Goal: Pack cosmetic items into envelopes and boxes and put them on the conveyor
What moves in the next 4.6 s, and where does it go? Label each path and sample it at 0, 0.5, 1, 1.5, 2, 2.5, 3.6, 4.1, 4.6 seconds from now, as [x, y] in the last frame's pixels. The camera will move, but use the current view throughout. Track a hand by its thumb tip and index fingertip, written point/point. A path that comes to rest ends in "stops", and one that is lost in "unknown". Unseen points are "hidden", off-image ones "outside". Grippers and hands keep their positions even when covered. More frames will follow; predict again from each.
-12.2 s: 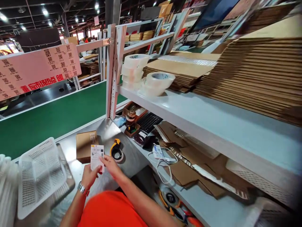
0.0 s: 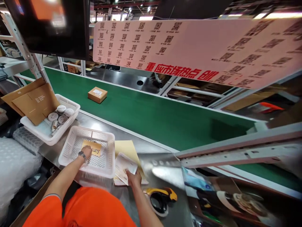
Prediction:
flat white cosmetic packet: [126, 168] [123, 167] [128, 169] [128, 169] hidden hidden [122, 171] [125, 178] [130, 189]
small tan envelope printed 'beauty': hidden [94, 147] [109, 154] [119, 161] [130, 183] [151, 198] [122, 158] [107, 162] [123, 176]
right hand: [127, 167]/[131, 168] [122, 161]/[123, 159] [105, 151]/[101, 152] [110, 159]/[111, 160] [114, 162]/[113, 166] [117, 166]/[120, 161] [122, 168]/[129, 171] unknown

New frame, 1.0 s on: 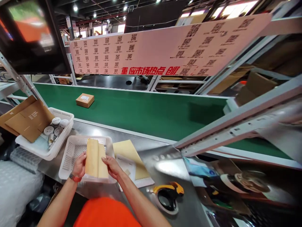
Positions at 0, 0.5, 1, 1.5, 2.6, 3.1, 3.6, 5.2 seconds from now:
flat white cosmetic packet: [126, 169] [126, 169] hidden hidden [126, 175] [129, 182] [134, 192] [125, 180]
small tan envelope printed 'beauty': [96, 158] [104, 158] [108, 172] [108, 175] [109, 159] [111, 163] [112, 171] [108, 175]
right hand: [102, 156]/[99, 158] [109, 164]/[110, 164] [112, 166]/[112, 171] [114, 169]/[117, 164] [125, 171]/[133, 173] unknown

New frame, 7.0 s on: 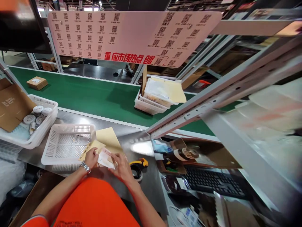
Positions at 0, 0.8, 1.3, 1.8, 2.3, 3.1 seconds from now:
flat white cosmetic packet: [107, 159] [113, 161] [113, 173] [118, 179] hidden hidden
small tan envelope printed 'beauty': [93, 152] [102, 150] [106, 155] [116, 174] [114, 176] [117, 165]
left hand: [96, 154]/[98, 150] [109, 161]/[109, 165] [110, 166]/[109, 170] [113, 173]/[116, 176] [115, 173]/[117, 175] [109, 155]/[109, 159]
right hand: [111, 168]/[109, 154] [108, 164]/[116, 146] [118, 160]/[115, 161] unknown

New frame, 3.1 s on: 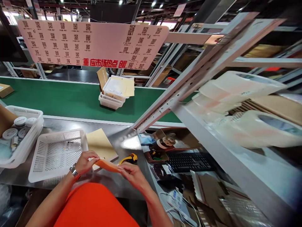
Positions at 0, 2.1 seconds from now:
small tan envelope printed 'beauty': [108, 166] [119, 171]
right hand: [118, 168]/[116, 170] [123, 177]/[120, 178]

